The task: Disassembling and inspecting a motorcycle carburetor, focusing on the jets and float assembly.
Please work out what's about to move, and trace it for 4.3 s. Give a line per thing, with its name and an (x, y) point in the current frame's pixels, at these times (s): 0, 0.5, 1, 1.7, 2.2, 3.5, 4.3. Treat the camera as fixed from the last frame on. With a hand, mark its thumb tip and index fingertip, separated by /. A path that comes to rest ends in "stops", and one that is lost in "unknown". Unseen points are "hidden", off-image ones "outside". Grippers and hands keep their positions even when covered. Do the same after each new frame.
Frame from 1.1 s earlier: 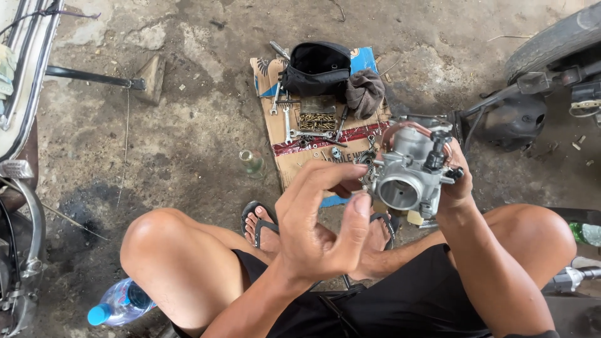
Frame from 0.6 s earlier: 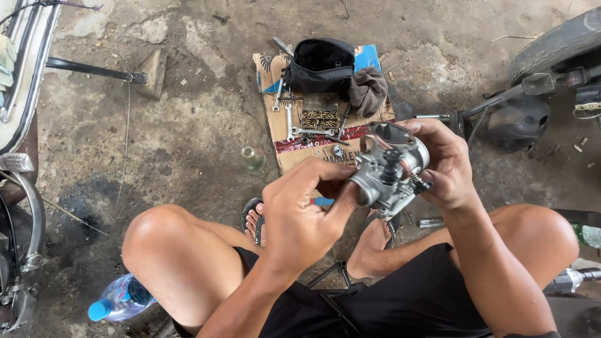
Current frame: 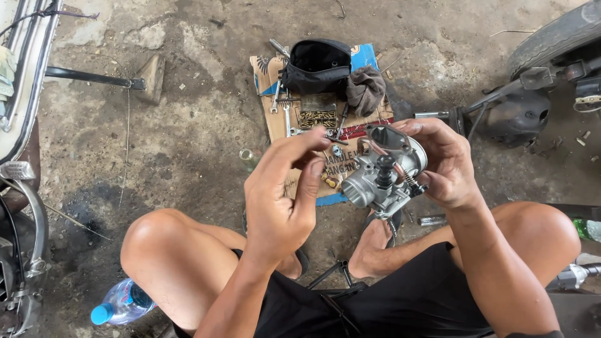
silver motorcycle carburetor: (386, 173) (373, 177) (358, 177) (337, 165) (340, 161) (339, 157) (335, 154)
left hand: (318, 162)/(319, 131) (339, 182)/(339, 145) (380, 226)/(337, 141) (360, 193)/(309, 141) (365, 193)/(319, 142) (360, 184)/(317, 144) (354, 177)/(308, 137)
right hand: (421, 178)/(405, 132) (406, 184)/(392, 139) (391, 197)/(396, 149) (387, 176)/(366, 165) (416, 164)/(412, 158) (378, 194)/(360, 170) (409, 155)/(416, 162)

